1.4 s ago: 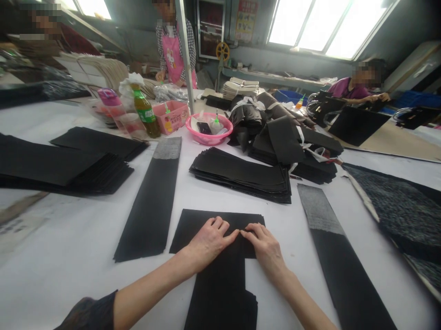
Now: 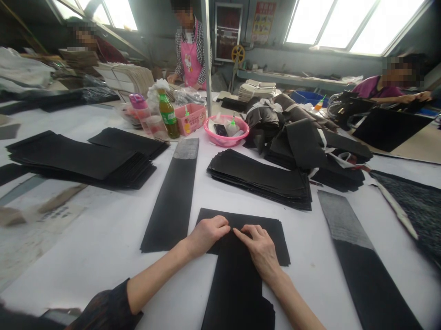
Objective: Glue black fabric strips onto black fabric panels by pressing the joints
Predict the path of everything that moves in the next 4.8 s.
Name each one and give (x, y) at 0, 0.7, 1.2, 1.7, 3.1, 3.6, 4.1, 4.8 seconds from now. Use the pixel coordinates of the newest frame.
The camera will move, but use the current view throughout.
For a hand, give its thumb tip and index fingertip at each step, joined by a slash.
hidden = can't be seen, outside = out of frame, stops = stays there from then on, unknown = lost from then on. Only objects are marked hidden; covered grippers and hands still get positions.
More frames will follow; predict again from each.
joined black fabric panel: (236, 286) (236, 284) (236, 282) (236, 283) (240, 291) (237, 295) (238, 289) (237, 302)
left hand: (225, 230)/(228, 232) (227, 231)/(229, 233) (226, 232)/(230, 233) (227, 233)/(232, 231) (216, 229)/(226, 229) (230, 251)/(239, 237) (224, 251)/(233, 238) (221, 252)/(229, 246)
right hand: (246, 239)/(234, 229) (246, 238)/(234, 230) (245, 237)/(234, 229) (245, 237)/(234, 229) (266, 246)/(254, 236) (244, 256)/(242, 238) (259, 265)/(258, 246) (246, 235)/(245, 239)

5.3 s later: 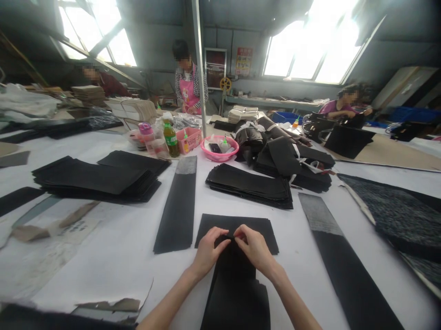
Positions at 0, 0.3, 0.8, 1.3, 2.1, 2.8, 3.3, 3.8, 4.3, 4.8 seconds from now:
joined black fabric panel: (236, 290) (238, 297) (234, 299) (236, 302) (239, 308) (242, 308) (244, 311) (244, 312) (241, 306) (241, 305)
left hand: (227, 240)/(228, 233) (233, 241)/(233, 245) (229, 247)/(227, 253) (233, 251)/(231, 256) (225, 261)/(228, 265) (243, 259)/(242, 261) (243, 262)/(241, 270) (244, 261)/(245, 270) (235, 249)/(238, 264) (243, 256)/(240, 263)
right hand: (241, 238)/(237, 238) (241, 242)/(237, 246) (259, 255)/(256, 262) (248, 254)/(242, 256) (247, 264)/(248, 272) (254, 261)/(254, 269) (255, 266)/(256, 277) (252, 267)/(257, 279) (261, 267)/(266, 282) (256, 265)/(260, 273)

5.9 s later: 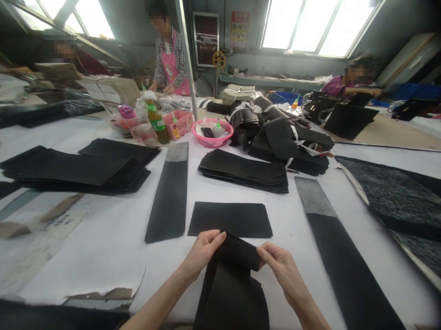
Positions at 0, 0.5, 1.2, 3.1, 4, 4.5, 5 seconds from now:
joined black fabric panel: (232, 284) (233, 282) (236, 264) (280, 188) (246, 172) (249, 170) (249, 170)
left hand: (226, 233)/(221, 249) (226, 229)/(228, 244) (237, 241)/(235, 244) (235, 215)/(234, 184) (206, 156)/(204, 154) (196, 176)/(198, 172) (157, 239)/(156, 219)

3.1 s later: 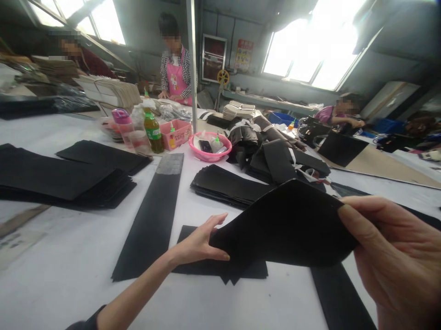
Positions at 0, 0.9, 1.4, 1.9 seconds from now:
joined black fabric panel: (283, 229) (242, 196) (245, 193) (245, 193)
left hand: (228, 257)/(229, 214) (201, 176)/(199, 173) (187, 195)/(190, 191) (127, 278)/(131, 250)
right hand: (337, 209)/(339, 202) (289, 195)/(289, 197) (285, 196)/(286, 198) (207, 258)/(205, 254)

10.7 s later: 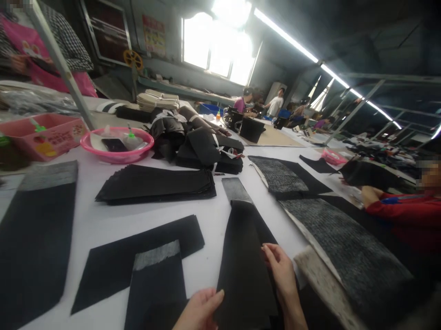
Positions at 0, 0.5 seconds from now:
right hand: (266, 247)/(263, 248) (267, 279)/(265, 266)

